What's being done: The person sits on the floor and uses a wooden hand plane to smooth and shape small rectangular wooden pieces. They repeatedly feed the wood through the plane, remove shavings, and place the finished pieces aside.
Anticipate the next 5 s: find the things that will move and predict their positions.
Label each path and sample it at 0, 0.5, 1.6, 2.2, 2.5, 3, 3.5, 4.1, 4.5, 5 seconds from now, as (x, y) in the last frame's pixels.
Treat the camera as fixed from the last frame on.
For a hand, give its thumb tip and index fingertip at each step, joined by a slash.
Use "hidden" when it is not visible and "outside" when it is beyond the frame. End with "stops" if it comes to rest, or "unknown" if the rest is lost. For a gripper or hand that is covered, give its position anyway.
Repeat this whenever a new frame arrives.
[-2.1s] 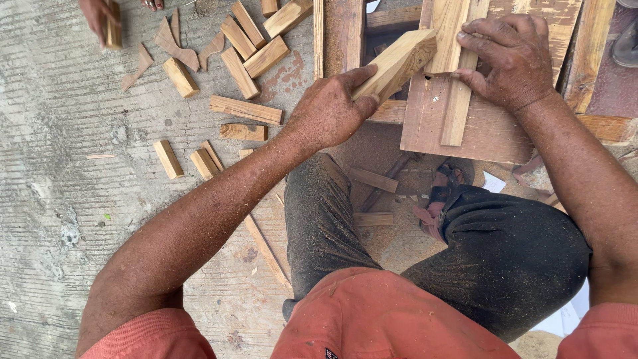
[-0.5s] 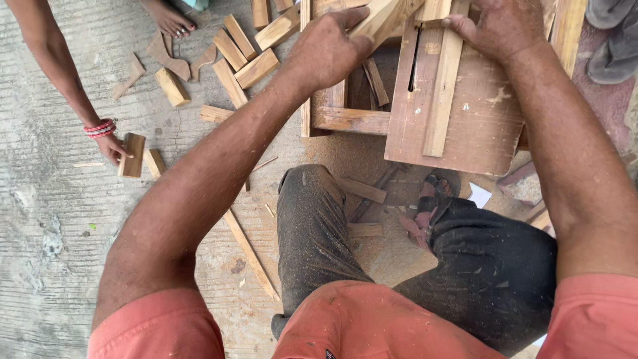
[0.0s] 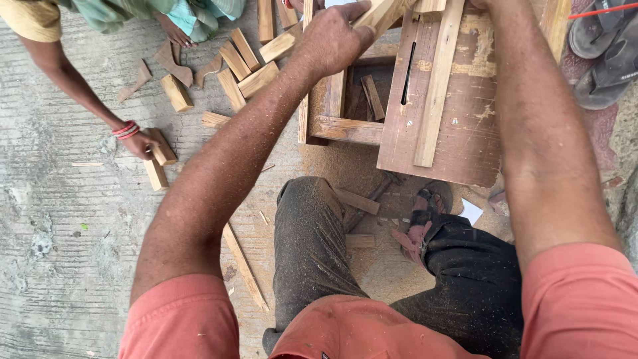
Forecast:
pale wooden block with a knot: (384, 14) (355, 39) (378, 169) (394, 156) (393, 161) (389, 159) (391, 154) (398, 148) (400, 140) (403, 127)
short pale wooden block: (435, 35) (437, 32) (434, 119) (451, 104) (449, 107) (438, 110) (444, 105) (454, 95) (456, 87) (456, 75)
left hand: (362, 32)/(356, 11) (341, 74)/(329, 41) (360, 207)/(353, 179) (380, 195)/(370, 166) (380, 200)/(370, 171) (367, 195)/(362, 168) (373, 189)/(367, 160) (380, 187)/(372, 156) (383, 178)/(374, 145) (384, 162)/(374, 135)

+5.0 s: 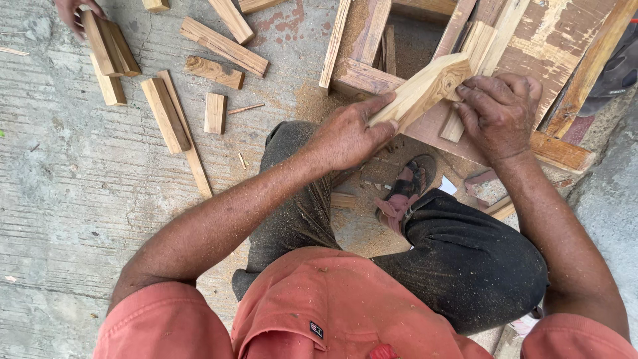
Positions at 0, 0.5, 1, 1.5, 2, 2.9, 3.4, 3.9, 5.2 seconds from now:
pale wooden block with a knot: (421, 94) (404, 120) (415, 118) (422, 109) (427, 97) (366, 153) (347, 155) (290, 130) (256, 174)
short pale wooden block: (476, 52) (469, 50) (471, 45) (477, 34) (483, 18) (483, 2) hidden hidden (257, 83)
left hand: (394, 127)/(386, 96) (384, 147)/(380, 117) (395, 159)/(386, 128) (403, 153)/(392, 119) (406, 143)/(396, 109) (350, 194)/(343, 162) (335, 194)/(327, 164) (285, 168)/(272, 141) (201, 147)/(173, 140)
right hand: (462, 107)/(466, 101) (457, 101)/(464, 95) (462, 100)/(466, 93) (469, 91)/(473, 82) (474, 77)/(478, 69) (501, 23)/(506, 13) unknown

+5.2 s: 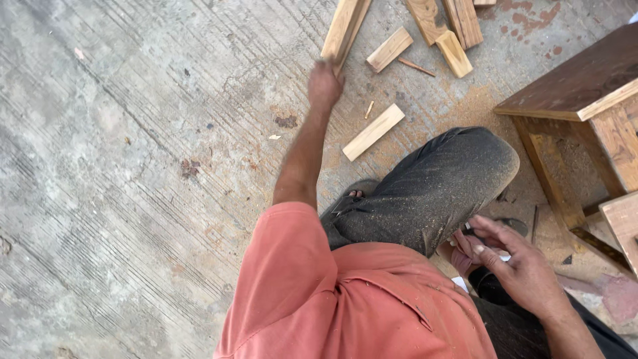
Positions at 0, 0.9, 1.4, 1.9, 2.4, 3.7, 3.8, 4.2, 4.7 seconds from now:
long grained wooden block: (342, 28) (353, 33) (484, 112) (612, 213) (627, 228) outside outside outside outside
left hand: (350, 72)/(332, 47) (364, 73)/(352, 66) (435, 162)/(450, 132) (536, 234)/(548, 185) (555, 244)/(568, 205) (561, 250)/(579, 214) (561, 247)/(577, 212) (566, 240)/(583, 204) (556, 240)/(582, 219)
right hand: (475, 250)/(474, 218) (456, 255)/(461, 226) (459, 255)/(466, 220) (623, 272)/outside (608, 222)/outside outside outside outside unknown

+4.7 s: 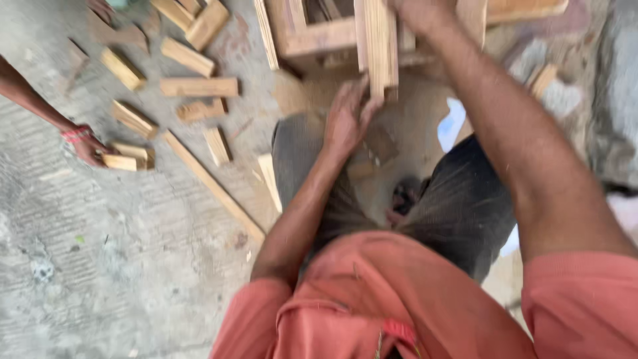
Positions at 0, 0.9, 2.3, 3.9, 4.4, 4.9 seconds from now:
pale wooden block with a knot: (268, 179) (260, 166) (354, 136) (347, 125) (344, 121) (342, 116)
long grained wooden block: (380, 42) (385, 22) (369, 13) (352, 25) (346, 21) hidden
left hand: (379, 102)/(368, 75) (276, 173)/(265, 172) (365, 174)/(343, 151) (357, 165)/(335, 141) (353, 159)/(331, 136) (351, 157)/(328, 135)

